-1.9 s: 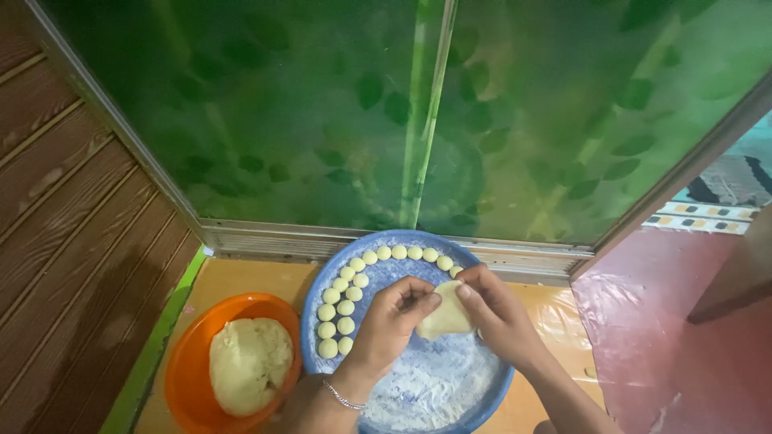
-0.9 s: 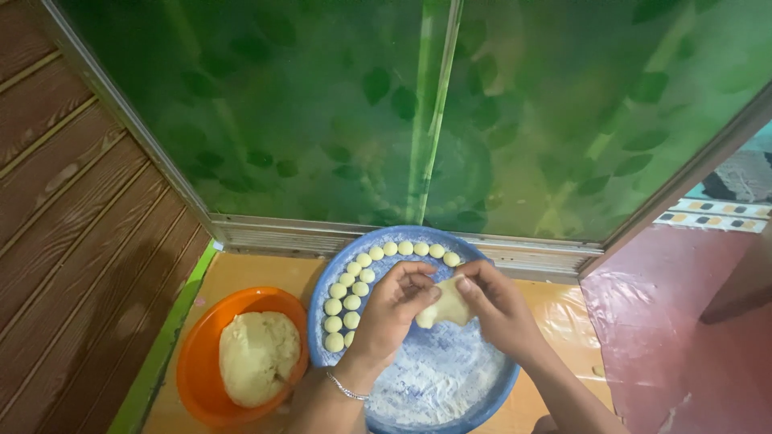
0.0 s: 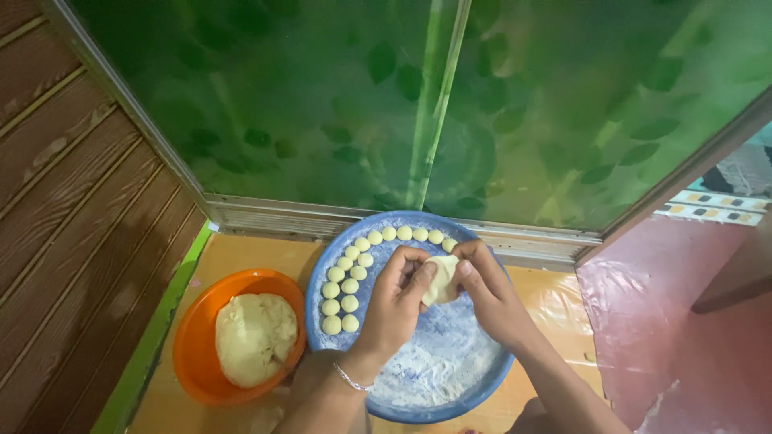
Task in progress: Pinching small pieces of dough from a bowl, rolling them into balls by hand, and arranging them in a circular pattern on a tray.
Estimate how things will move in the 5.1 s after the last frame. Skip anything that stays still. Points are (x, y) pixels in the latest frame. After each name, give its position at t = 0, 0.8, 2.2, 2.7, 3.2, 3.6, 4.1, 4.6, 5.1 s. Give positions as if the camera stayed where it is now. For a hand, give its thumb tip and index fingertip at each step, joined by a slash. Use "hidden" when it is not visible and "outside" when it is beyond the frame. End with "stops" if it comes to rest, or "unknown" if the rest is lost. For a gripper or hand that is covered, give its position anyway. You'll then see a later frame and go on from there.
small piece of pale dough: (442, 280) (435, 288) (436, 302) (448, 312) (454, 299) (453, 301) (445, 295) (432, 288) (436, 285)
left hand: (432, 263)/(435, 269) (435, 267)/(437, 271) (422, 258)/(423, 247) (415, 253)/(474, 260) (448, 284)/(463, 275) (451, 287)/(462, 286) (442, 275)/(456, 277) (432, 274)/(441, 262) (433, 279)/(425, 252)
right hand: (464, 260)/(451, 263) (464, 257)/(442, 254) (443, 277)/(444, 278) (444, 273)/(446, 272) (457, 263)/(460, 275) (461, 266)/(463, 276) (457, 278)/(455, 270) (444, 291)/(440, 285) (452, 277)/(451, 261)

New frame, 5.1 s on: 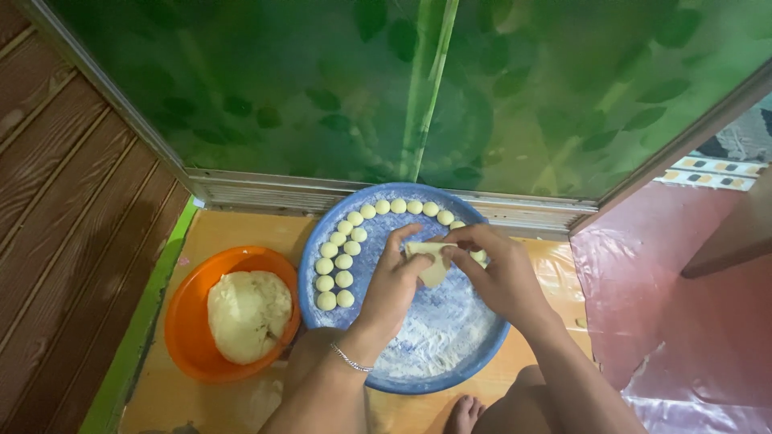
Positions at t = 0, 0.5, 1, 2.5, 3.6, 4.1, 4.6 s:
small piece of pale dough: (431, 262) (439, 266) (442, 262) (444, 252) stops
left hand: (428, 256)/(418, 227) (442, 255)/(438, 251) (445, 258)/(438, 244) (443, 257)/(433, 239) (437, 255)/(424, 239) (439, 256)/(432, 250) (437, 259)/(427, 243)

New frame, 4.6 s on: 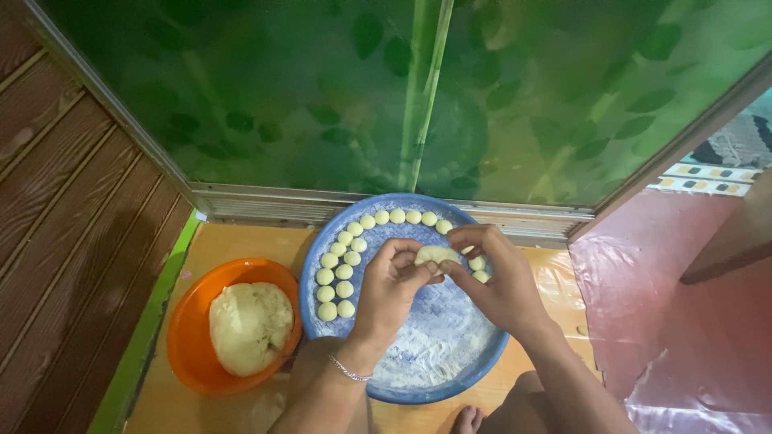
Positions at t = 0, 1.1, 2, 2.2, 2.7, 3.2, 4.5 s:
right hand: (445, 265)/(452, 238) (453, 263)/(457, 245) (448, 265)/(447, 248) (447, 267)/(448, 253) (442, 262)/(438, 262) (451, 262)/(452, 254) (454, 270)/(447, 254)

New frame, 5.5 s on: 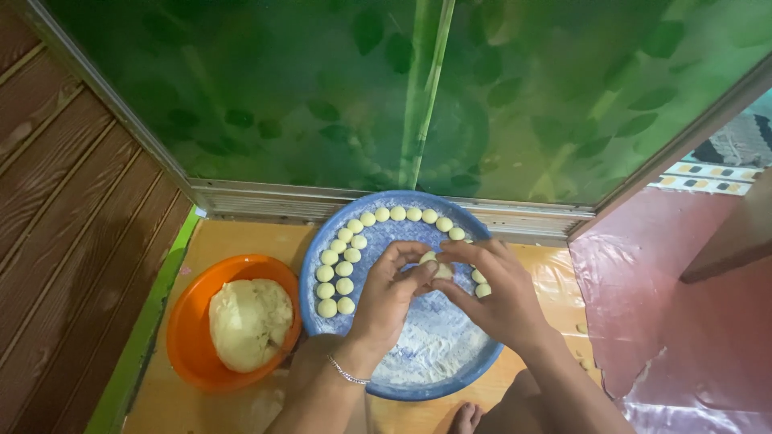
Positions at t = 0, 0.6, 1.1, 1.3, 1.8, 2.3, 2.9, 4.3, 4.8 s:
left hand: (435, 263)/(429, 252) (433, 269)/(420, 266) (433, 264)/(438, 257) (435, 269)/(435, 261) (437, 264)/(421, 250) (432, 262)/(425, 249) (440, 268)/(418, 245) (424, 269)/(406, 233) (423, 265)/(423, 231)

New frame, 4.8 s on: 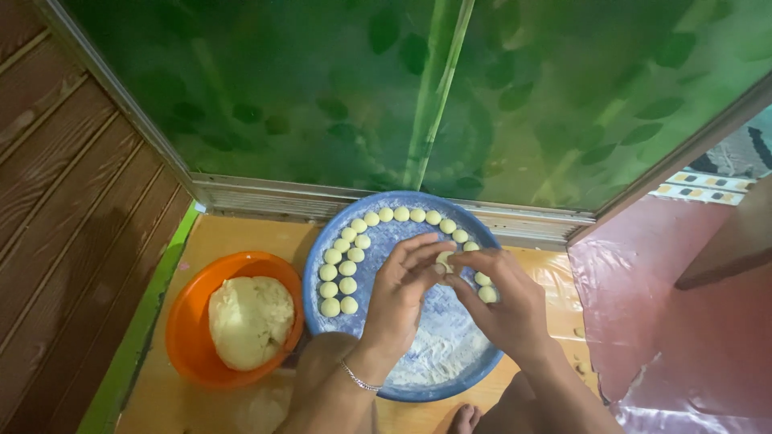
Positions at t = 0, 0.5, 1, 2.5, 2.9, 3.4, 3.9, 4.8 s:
small piece of pale dough: (444, 263) (446, 265) (451, 270) (444, 268) (453, 280) (426, 302) hidden hidden
left hand: (437, 273)/(437, 238) (436, 275)/(433, 237) (446, 275)/(441, 260) (434, 259)/(438, 246) (393, 245)/(471, 248) (370, 247)/(452, 232) (376, 260)/(420, 234) (381, 267)/(472, 248)
right hand: (449, 283)/(459, 262) (466, 281)/(472, 258) (468, 281)/(468, 261) (454, 293)/(462, 244) (445, 303)/(444, 261) (415, 328)/(410, 269) (402, 318)/(382, 266) (389, 390)/(352, 345)

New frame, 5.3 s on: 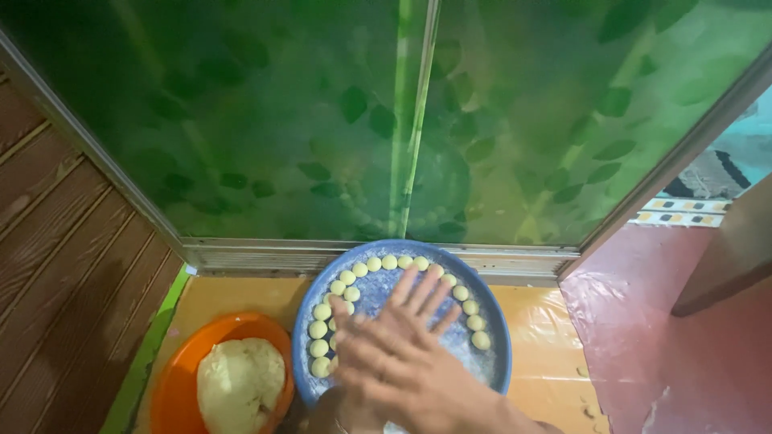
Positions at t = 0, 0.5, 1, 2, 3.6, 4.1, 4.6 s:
left hand: (336, 300)/(419, 269) (349, 299)/(428, 271) (332, 303)/(406, 262) (365, 308)/(435, 282) (386, 321)/(439, 286) (362, 306)/(442, 283) (342, 307)/(423, 275)
right hand: (370, 394)/(338, 364) (373, 395)/(336, 366) (380, 383)/(349, 350) (382, 374)/(372, 331) (379, 401)/(340, 373) (398, 368)/(367, 335) (366, 416)/(334, 377)

